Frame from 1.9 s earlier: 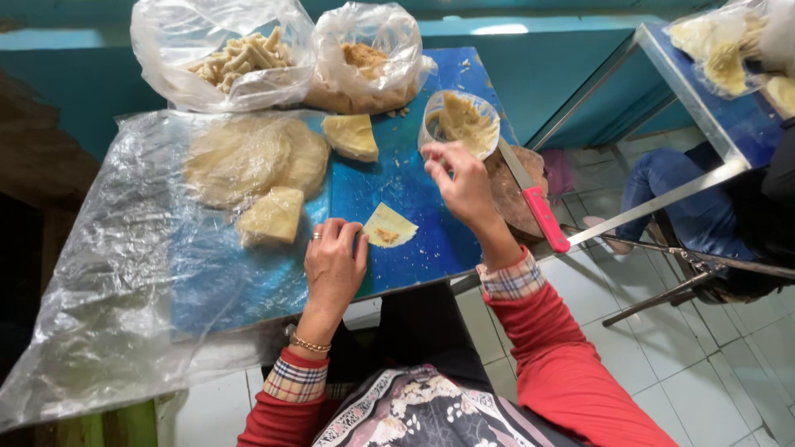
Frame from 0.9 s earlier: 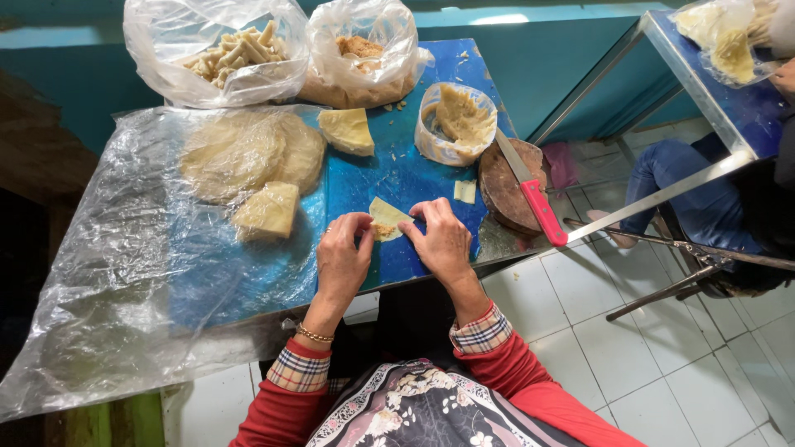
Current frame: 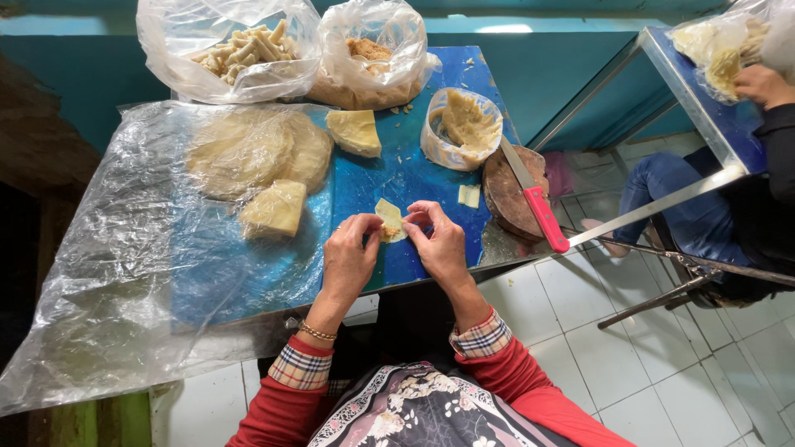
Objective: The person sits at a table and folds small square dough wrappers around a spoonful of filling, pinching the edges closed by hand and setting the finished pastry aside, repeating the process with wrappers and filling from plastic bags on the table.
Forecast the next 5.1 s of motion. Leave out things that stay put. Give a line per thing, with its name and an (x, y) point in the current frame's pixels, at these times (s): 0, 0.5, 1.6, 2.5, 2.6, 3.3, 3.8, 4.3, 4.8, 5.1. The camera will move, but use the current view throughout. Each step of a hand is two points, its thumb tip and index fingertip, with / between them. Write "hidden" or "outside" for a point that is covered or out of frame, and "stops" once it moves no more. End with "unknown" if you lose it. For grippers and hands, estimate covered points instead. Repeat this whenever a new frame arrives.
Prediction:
thin pale dough wrapper: (390, 221) (385, 212) (385, 212) (389, 217) (391, 218) (386, 206) (382, 198) (375, 196) stops
left hand: (380, 229)/(378, 223) (378, 233)/(379, 231) (381, 226)/(379, 226) (384, 220)/(387, 219) (383, 221)/(385, 220) (381, 213)/(382, 205) (377, 192)/(378, 196) (382, 200)/(384, 190) (373, 197)/(374, 181) (370, 197)/(374, 185)
right hand: (405, 224)/(411, 208) (391, 243)/(387, 225) (386, 224)/(389, 220) (392, 228)/(397, 218) (391, 226)/(396, 218) (387, 228)/(390, 194) (388, 204)/(387, 191) (383, 200)/(384, 192) (465, 178)/(466, 160) (470, 165)/(471, 149)

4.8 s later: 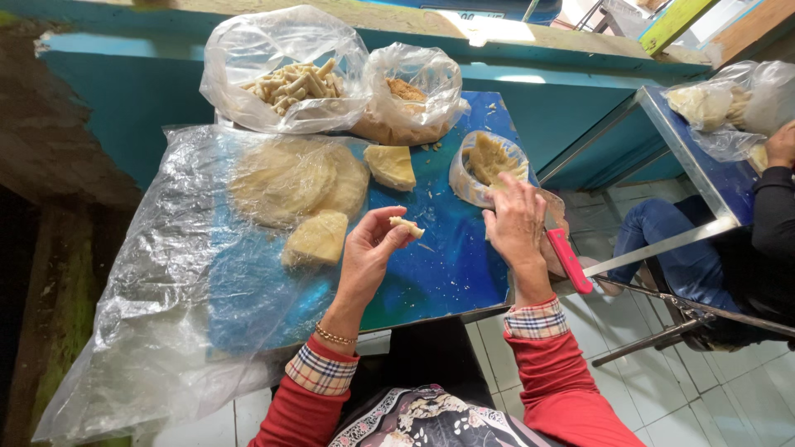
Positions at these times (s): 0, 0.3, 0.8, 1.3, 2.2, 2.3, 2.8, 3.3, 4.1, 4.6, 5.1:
thin pale dough wrapper: (406, 226) (405, 226) (364, 158) hidden hidden hidden hidden hidden hidden hidden hidden
thin pale dough wrapper: hidden hidden hidden (387, 159) (424, 141) (423, 164) (423, 259) stops
left hand: (404, 229)/(405, 213) (401, 229)/(403, 217) (386, 215)/(386, 210) (417, 239)/(412, 236) (393, 223)/(393, 224) (388, 227)/(389, 228) (405, 279)/(407, 267) (407, 280)/(408, 269) (407, 280)/(409, 269) (410, 285)/(409, 275) (421, 295)/(414, 288)
right hand: (484, 214)/(486, 197) (491, 202)/(494, 187) (381, 161)/(376, 153) (386, 141)/(396, 129) (426, 130)/(421, 126) (431, 166)/(424, 161) (473, 219)/(476, 197) (500, 196)/(503, 185) (440, 246)/(413, 239) (466, 165)/(452, 149) (400, 84)/(403, 86)

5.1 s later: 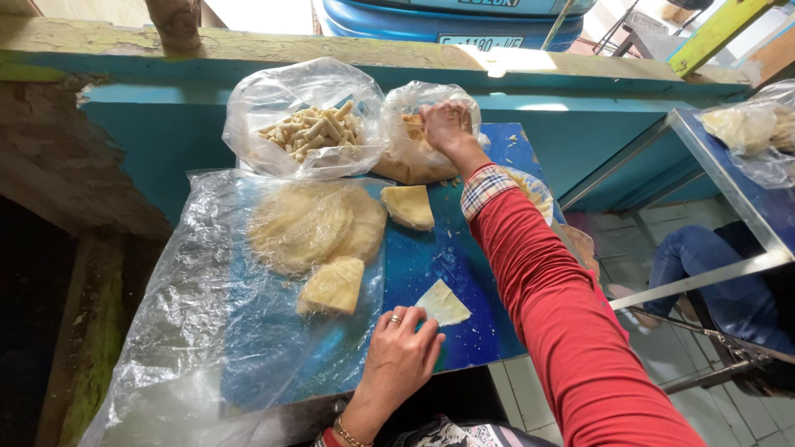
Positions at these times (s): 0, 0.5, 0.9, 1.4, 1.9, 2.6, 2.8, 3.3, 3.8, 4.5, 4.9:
thin pale dough wrapper: (442, 304) (442, 304) (442, 304) (442, 304) (442, 304) (442, 304) (442, 304) (439, 297) (439, 297) (433, 284) (435, 293)
small white plastic spoon: hidden (445, 128) (454, 250) (451, 289) (458, 249) hidden hidden hidden hidden hidden hidden
left hand: (440, 337)/(433, 330) (436, 331)/(429, 327) (414, 304)/(416, 293) (422, 309)/(432, 295) (416, 304)/(418, 292) (417, 302)/(413, 297) (414, 302)/(405, 298) (414, 292)/(407, 293) (423, 309)/(420, 292) (425, 292)/(422, 290) (422, 296)/(416, 298)
right hand: (417, 117)/(421, 119) (465, 123)/(460, 131) (485, 249)/(480, 249) (474, 289)/(471, 283) (485, 247)/(478, 247) (435, 130)/(421, 104) (461, 260)/(463, 261) (448, 304)/(459, 293) (438, 305)/(443, 292) (428, 293)/(434, 289) (433, 316)/(437, 307)

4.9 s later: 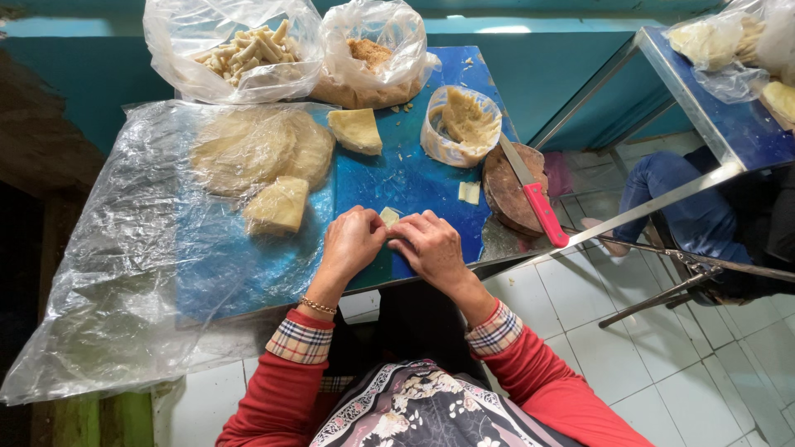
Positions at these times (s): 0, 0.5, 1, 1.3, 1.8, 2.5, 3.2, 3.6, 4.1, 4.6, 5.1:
thin pale dough wrapper: (389, 219) (390, 220) (389, 217) (387, 216) (383, 193) hidden hidden hidden hidden hidden hidden
thin pale dough wrapper: hidden hidden hidden hidden hidden hidden (380, 109) (378, 187) (410, 176) (398, 201) (390, 194)
thin pale dough wrapper: hidden hidden hidden hidden hidden hidden hidden hidden (366, 216) (366, 225) (340, 224)
left hand: (383, 226)/(378, 229) (384, 228)/(381, 228) (384, 223)/(382, 224) (383, 225)/(380, 218) (359, 212)/(366, 202) (370, 228)/(379, 210) (359, 216)/(367, 205) (361, 194)/(366, 195) (355, 206)/(358, 208) (361, 230)/(358, 224) (331, 230)/(328, 222)
right hand: (391, 243)/(395, 234) (393, 228)/(397, 215) (391, 225)/(396, 220) (394, 220)/(394, 215) (392, 196)/(384, 185) (366, 141)/(374, 128) (381, 99)/(380, 94) (378, 176)/(379, 169) (419, 163)/(417, 161) (406, 209)/(403, 206) (390, 203)/(396, 201)

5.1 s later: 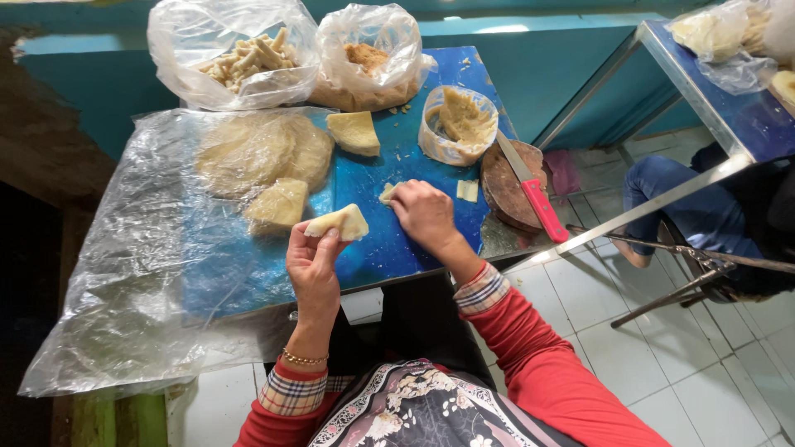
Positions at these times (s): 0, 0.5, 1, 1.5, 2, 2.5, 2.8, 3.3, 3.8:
thin pale dough wrapper: (339, 223) (321, 222) (397, 224) stops
left hand: (332, 230)/(329, 223) (316, 227)/(312, 219) (391, 224)/(390, 220) (371, 212)/(364, 215) (383, 224)/(378, 222) (387, 228)/(386, 216) (382, 229)/(382, 221) (378, 227)/(381, 218) (376, 226)/(380, 213)
right hand: (391, 203)/(397, 201) (398, 208)/(389, 204) (405, 207)/(402, 202) (394, 205)/(392, 197) (410, 133)/(408, 108) (432, 99)/(440, 93) (462, 163)/(460, 154) (444, 154)/(446, 149) (416, 213)/(386, 197)

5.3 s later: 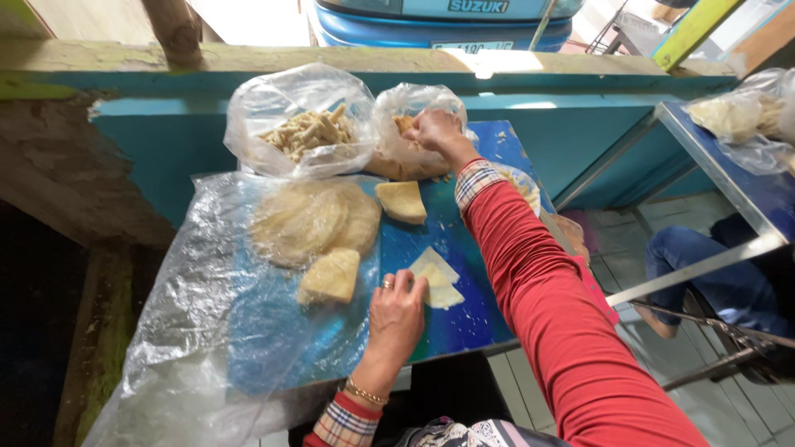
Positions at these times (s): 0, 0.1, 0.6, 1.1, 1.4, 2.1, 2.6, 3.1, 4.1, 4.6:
small white plastic spoon: hidden hidden hidden hidden hidden (446, 258) (438, 280) (442, 280) hidden hidden
left hand: (415, 298)/(420, 287) (416, 298)/(423, 283) (416, 301)/(422, 286) (418, 302)/(423, 287) (417, 300)/(422, 285) (406, 281)/(410, 270) (407, 286)/(416, 273) (426, 290)/(420, 281) (410, 286)/(402, 286) (409, 280)/(402, 281)
right hand: (403, 133)/(409, 131) (400, 137)/(406, 136) (415, 129)/(412, 129) (424, 117)/(417, 118) (413, 129)/(409, 131) (464, 255)/(462, 254) (461, 285)/(452, 271) (465, 287)/(456, 272) (455, 200)/(454, 199) (445, 294)/(450, 287)

